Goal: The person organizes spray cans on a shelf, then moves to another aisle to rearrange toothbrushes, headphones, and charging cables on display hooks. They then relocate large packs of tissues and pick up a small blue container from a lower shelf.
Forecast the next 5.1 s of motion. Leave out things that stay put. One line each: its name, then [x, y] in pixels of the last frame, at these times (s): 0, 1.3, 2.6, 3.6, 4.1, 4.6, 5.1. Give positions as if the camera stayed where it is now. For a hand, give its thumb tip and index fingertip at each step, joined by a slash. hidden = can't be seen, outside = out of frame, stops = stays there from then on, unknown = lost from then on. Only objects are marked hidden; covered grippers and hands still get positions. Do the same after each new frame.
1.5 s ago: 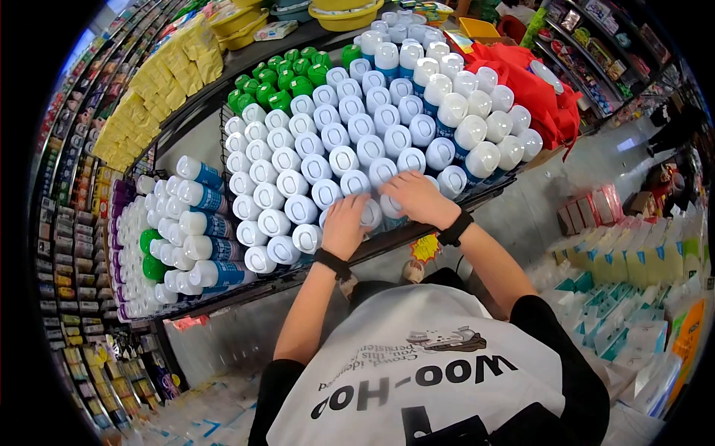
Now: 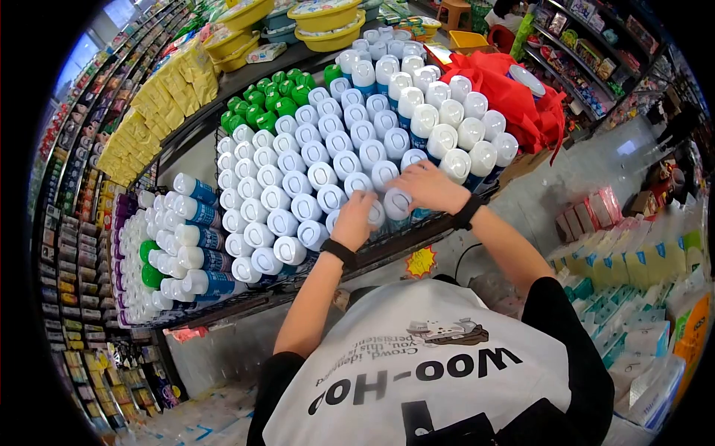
left hand: [373, 229]/[375, 199] [353, 243]/[335, 213] [165, 389]/[160, 390] [132, 374]/[129, 374] [122, 375]/[120, 374] [114, 369]/[113, 368] [104, 348]/[101, 346]
right hand: [411, 204]/[395, 182] [384, 225]/[374, 188] [172, 388]/[168, 383] [115, 371]/[114, 369] [110, 366]/[111, 364] [103, 353]/[103, 351] [99, 331]/[98, 329]

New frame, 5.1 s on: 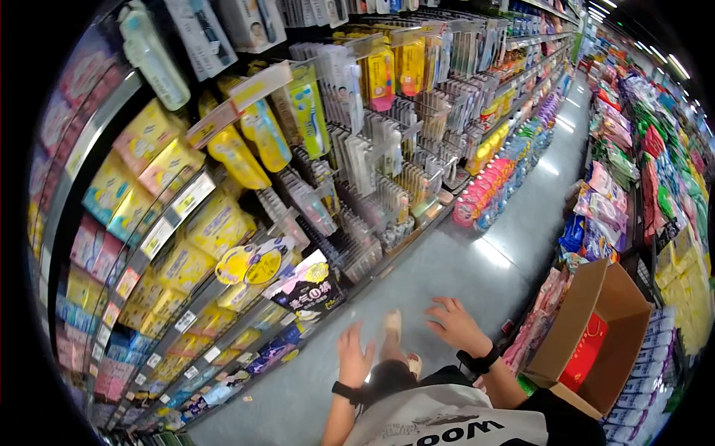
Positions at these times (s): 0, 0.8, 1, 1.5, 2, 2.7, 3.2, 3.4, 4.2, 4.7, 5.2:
left hand: [372, 342]/[360, 322] [373, 218]/[361, 202] [388, 208]/[376, 195] [449, 166]/[435, 159] [451, 160]/[439, 155] [429, 159]/[431, 167] [424, 167]/[421, 174] [409, 191]/[402, 192] [432, 127]/[421, 120] [428, 149]/[407, 144] [407, 125]/[395, 124]
right hand: [431, 324]/[429, 311] [417, 213]/[417, 200] [437, 197]/[437, 187] [477, 159]/[474, 152] [465, 162]/[462, 159] [441, 163]/[435, 161] [418, 177]/[413, 179] [423, 175]/[419, 176] [440, 118]/[433, 110] [444, 143]/[440, 140] [410, 119]/[404, 117]

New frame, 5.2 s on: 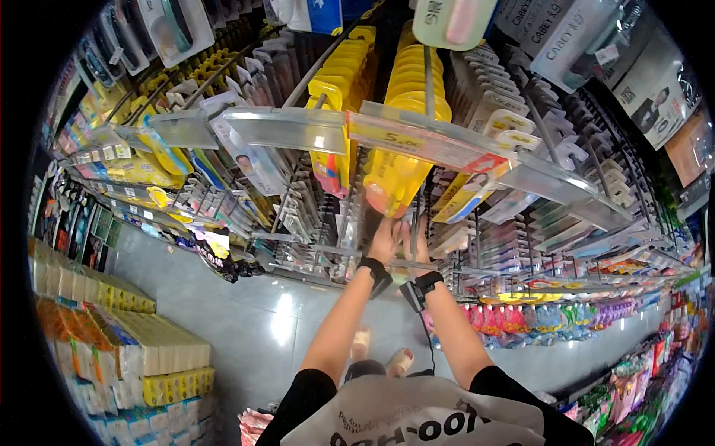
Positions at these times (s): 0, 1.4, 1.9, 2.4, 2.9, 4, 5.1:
left hand: [401, 221]/[396, 205] [372, 323]/[374, 290] [561, 280]/[577, 232] [549, 186]/[566, 157] [581, 180]/[580, 187] [595, 283]/[605, 254] [390, 324]/[373, 300]
right hand: [404, 222]/[413, 209] [476, 320]/[482, 300] [582, 219]/[610, 205] [600, 202]/[590, 187] [582, 186]/[562, 177] [618, 254]/[630, 240] [614, 247]/[615, 241]

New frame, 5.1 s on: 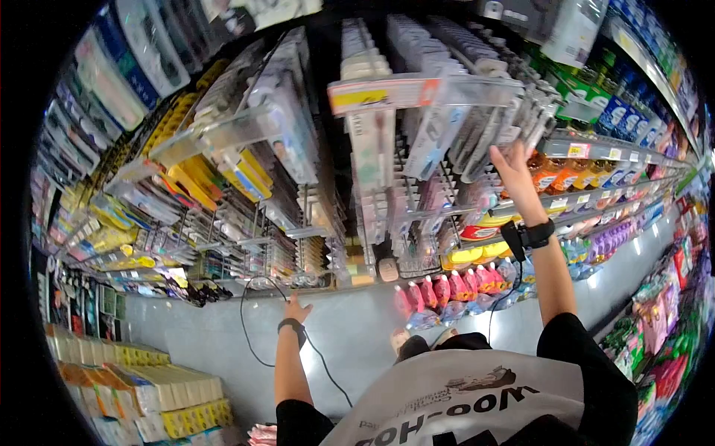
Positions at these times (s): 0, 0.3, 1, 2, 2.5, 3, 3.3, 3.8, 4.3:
left hand: [313, 309]/[295, 290] [284, 320]/[279, 319] [458, 265]/[462, 239] [481, 244]/[478, 218] [457, 298]/[450, 280] [430, 328]/[425, 312] [439, 306]/[432, 289] [456, 261]/[439, 248] [454, 248]/[443, 240]
right hand: [491, 149]/[499, 144] [493, 146]/[501, 146] [535, 160]/[553, 140] [496, 233]/[494, 216] [485, 235]/[482, 223] [469, 285]/[471, 278] [478, 263]/[479, 252] [464, 235]/[462, 229] [462, 234]/[461, 233]

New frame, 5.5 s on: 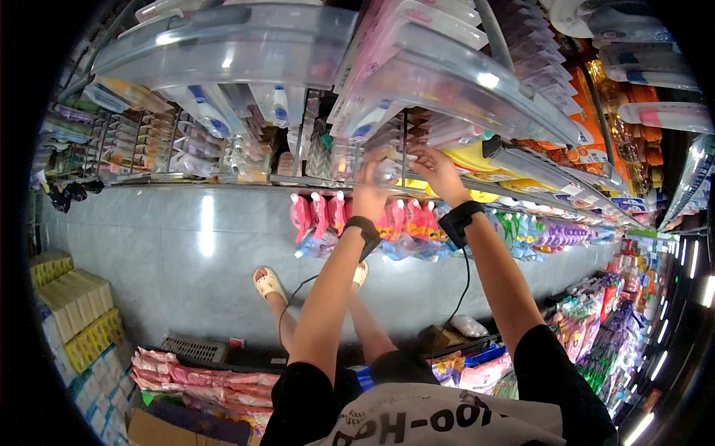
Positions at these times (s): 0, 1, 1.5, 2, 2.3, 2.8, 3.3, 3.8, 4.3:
toothbrush blister pack: [385, 172] [382, 175] [382, 219] [381, 197] [381, 201] [382, 197] [373, 193] [376, 195] [371, 190]
clear plastic price tag holder: [404, 191] [401, 189] [403, 195] [401, 191] [402, 192] [397, 190] [396, 193] [393, 202] [412, 188]
left hand: [394, 181]/[379, 161] [381, 188]/[370, 169] [387, 211]/[377, 194] [387, 194]/[371, 181] [389, 193]/[374, 179] [390, 192]/[377, 179] [382, 194]/[374, 179] [383, 191]/[380, 173] [376, 196]/[369, 177]
right hand: [413, 162]/[410, 156] [410, 168]/[408, 173] [408, 184]/[402, 185] [409, 178]/[406, 176] [411, 176]/[407, 175] [415, 173]/[410, 172] [412, 174]/[410, 170] [420, 174]/[418, 168] [433, 174]/[436, 160]

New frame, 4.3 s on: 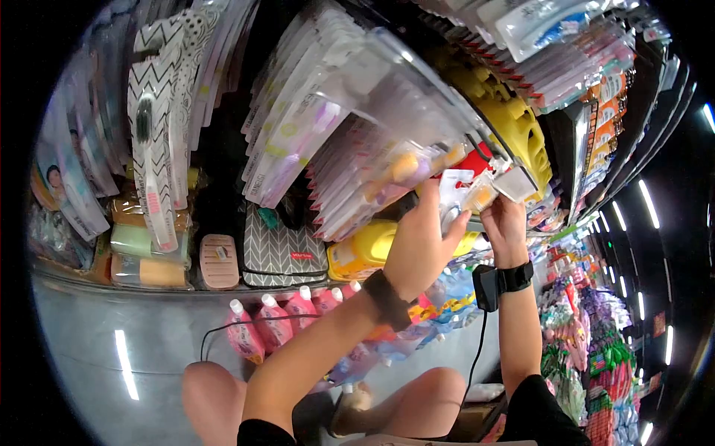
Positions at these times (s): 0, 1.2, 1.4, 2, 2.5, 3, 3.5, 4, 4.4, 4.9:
toothbrush blister pack: [454, 209] [456, 201] [456, 198] [460, 198] [469, 195] [463, 180] [452, 181] hidden hidden hidden
clear plastic price tag holder: [513, 184] [517, 185] [515, 186] [503, 184] [505, 183] [502, 182] [490, 179] [450, 185] hidden hidden
left hand: [467, 214]/[447, 186] [473, 209]/[450, 188] [465, 209]/[446, 186] [484, 201]/[469, 163] [482, 200]/[475, 159] [455, 185]/[455, 153] [445, 203]/[448, 151] [446, 267]/[453, 212] [516, 339]/[524, 275] [497, 410]/[503, 360]
right hand: [502, 178]/[496, 161] [501, 174]/[495, 164] [486, 168]/[480, 154] [483, 186]/[476, 175] [485, 186]/[481, 173] [473, 174]/[471, 167] [467, 180]/[466, 168] [516, 275]/[501, 262] [555, 297]/[539, 295] [581, 379]/[567, 381]

